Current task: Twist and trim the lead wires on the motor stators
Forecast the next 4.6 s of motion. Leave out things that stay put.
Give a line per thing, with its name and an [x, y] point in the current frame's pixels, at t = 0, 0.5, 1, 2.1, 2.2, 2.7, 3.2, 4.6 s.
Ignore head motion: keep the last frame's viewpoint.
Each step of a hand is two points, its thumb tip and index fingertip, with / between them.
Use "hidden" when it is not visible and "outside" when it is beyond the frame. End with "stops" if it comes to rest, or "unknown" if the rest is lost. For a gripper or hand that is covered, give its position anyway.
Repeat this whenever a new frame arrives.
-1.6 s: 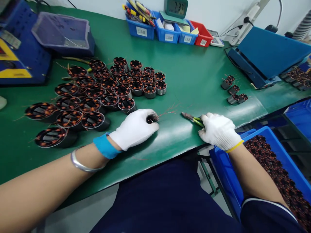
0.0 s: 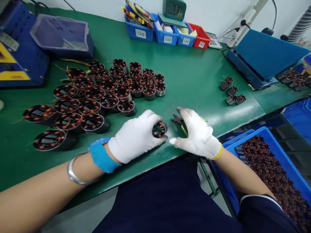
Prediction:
green-handled cutting pliers: [181, 123] [187, 119] [187, 119] [187, 119] [187, 119] [187, 119] [187, 119] [187, 115]
copper-wound motor stator: [159, 130] [175, 130] [181, 124] [176, 132] [177, 131] [169, 132] [164, 139] [162, 141]
left hand: [165, 134]/[160, 122] [174, 138]/[161, 143] [173, 135]/[165, 142] [150, 109]/[149, 124] [170, 129]/[161, 134] [168, 128]/[169, 126] [165, 125]/[161, 130] [167, 131]/[160, 116]
right hand: [171, 139]/[177, 111] [176, 134]/[175, 118] [180, 126]/[180, 115] [173, 138]/[177, 122] [174, 135]/[178, 121] [164, 145]/[167, 125] [163, 150]/[166, 134] [198, 123]/[192, 111]

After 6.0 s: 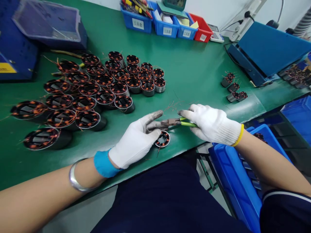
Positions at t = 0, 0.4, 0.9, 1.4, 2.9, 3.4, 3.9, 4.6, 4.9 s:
green-handled cutting pliers: [178, 122] [178, 123] [179, 120] [173, 121] [190, 119] [206, 107] stops
copper-wound motor stator: [162, 138] [162, 139] [162, 139] [162, 139] [161, 139] [173, 129] [199, 111] [226, 92] [226, 92]
copper-wound motor stator: [124, 104] [124, 104] [124, 104] [124, 104] [124, 104] [124, 104] [140, 117] [158, 132] [160, 133]
left hand: [166, 129]/[161, 112] [166, 129]/[162, 112] [165, 129]/[160, 112] [165, 130]/[160, 112] [152, 118]/[149, 103] [139, 116]/[121, 110] unknown
right hand: [193, 127]/[182, 114] [191, 128]/[181, 116] [191, 127]/[182, 115] [188, 123]/[176, 109] [193, 127]/[194, 112] [174, 135]/[174, 127] [210, 114]/[215, 101] [169, 148]/[167, 125] [166, 149]/[169, 132]

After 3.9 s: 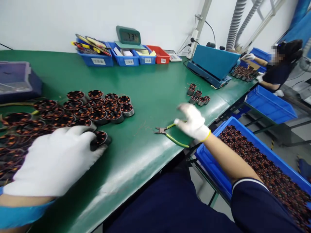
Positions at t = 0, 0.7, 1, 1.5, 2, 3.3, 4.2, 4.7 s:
copper-wound motor stator: [168, 122] [189, 100] stops
copper-wound motor stator: [107, 146] [131, 155] [133, 156] [132, 152] [133, 153] [132, 156] [133, 158] [130, 156]
right hand: [178, 122]/[180, 110] [147, 167]/[141, 145] [142, 169]/[144, 151] [149, 150]/[158, 152] [143, 156]/[143, 147] [144, 154]/[145, 155] [135, 161]/[143, 157] [138, 158]/[143, 156]

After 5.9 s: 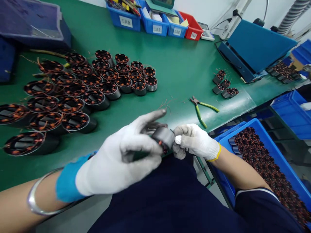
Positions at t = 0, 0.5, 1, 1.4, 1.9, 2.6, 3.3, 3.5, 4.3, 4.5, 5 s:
green-handled cutting pliers: [199, 104] [199, 104] [199, 104] [199, 104] [199, 104] [199, 104] [199, 104] [199, 104] [198, 107] [194, 109] [179, 127]
copper-wound motor stator: [163, 139] [155, 141] [151, 143] [151, 138] [151, 142] [150, 135] [148, 123] [155, 131] [140, 120] [141, 118] [140, 117]
left hand: [163, 154]/[156, 153] [156, 129]/[153, 132] [158, 124]/[156, 141] [161, 123]/[154, 141] [162, 123]/[156, 135] [154, 115]/[157, 129] [154, 121]/[154, 116] [163, 131]/[160, 120] [146, 126]/[147, 115] [147, 122]/[148, 119] [150, 116]/[149, 119]
right hand: [174, 140]/[175, 141] [169, 140]/[172, 140] [165, 142]/[166, 137] [172, 144]/[165, 140] [169, 144]/[165, 138] [169, 137]/[163, 132] [168, 138]/[166, 113] [167, 128]/[163, 126] [202, 124]/[206, 105] [199, 119]/[202, 112] [185, 143]/[173, 117]

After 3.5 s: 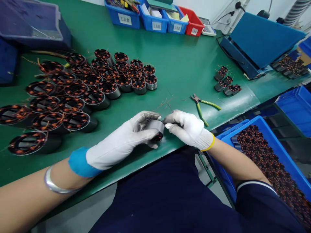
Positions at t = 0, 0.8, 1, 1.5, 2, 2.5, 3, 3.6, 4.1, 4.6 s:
green-handled cutting pliers: [200, 102] [199, 105] [195, 107] [178, 125] [164, 128] [172, 126] [185, 113] stops
copper-wound motor stator: [155, 130] [140, 120] [141, 117] [140, 116] [141, 117] [139, 121] [156, 131] [164, 125] [166, 120] [165, 124]
left hand: [162, 130]/[160, 119] [146, 125]/[147, 114] [147, 121]/[148, 118] [150, 115]/[149, 118] [150, 115]/[153, 117] [150, 129]/[141, 114] [163, 136]/[160, 122] [164, 131]/[149, 135] [163, 131]/[155, 137] [160, 120]/[149, 131]
right hand: [167, 127]/[163, 125] [203, 122]/[207, 103] [200, 118]/[203, 110] [186, 142]/[173, 116] [169, 144]/[158, 127] [175, 136]/[167, 118] [161, 135]/[162, 110] [162, 131]/[162, 112] [166, 122]/[169, 109] [162, 127]/[167, 114]

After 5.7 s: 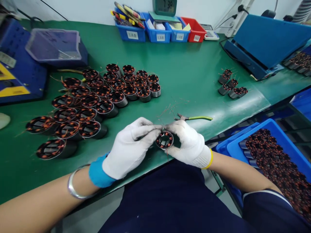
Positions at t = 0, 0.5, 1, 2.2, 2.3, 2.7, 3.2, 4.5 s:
green-handled cutting pliers: [187, 119] [187, 119] [187, 119] [187, 119] [187, 119] [187, 119] [188, 120] [173, 122]
copper-wound motor stator: [165, 140] [165, 142] [164, 144] [162, 139] [162, 140] [159, 140] stops
left hand: [157, 128]/[160, 127] [137, 111]/[135, 118] [137, 111]/[139, 113] [161, 126]/[151, 110] [166, 129]/[155, 113] [154, 126]/[145, 109] [154, 125]/[153, 115] [157, 127]/[155, 115]
right hand: [166, 146]/[164, 129] [166, 150]/[165, 133] [163, 150]/[164, 135] [160, 147]/[166, 134] [160, 147]/[166, 134] [170, 151]/[175, 118] [201, 133]/[199, 118] [187, 125]/[177, 111]

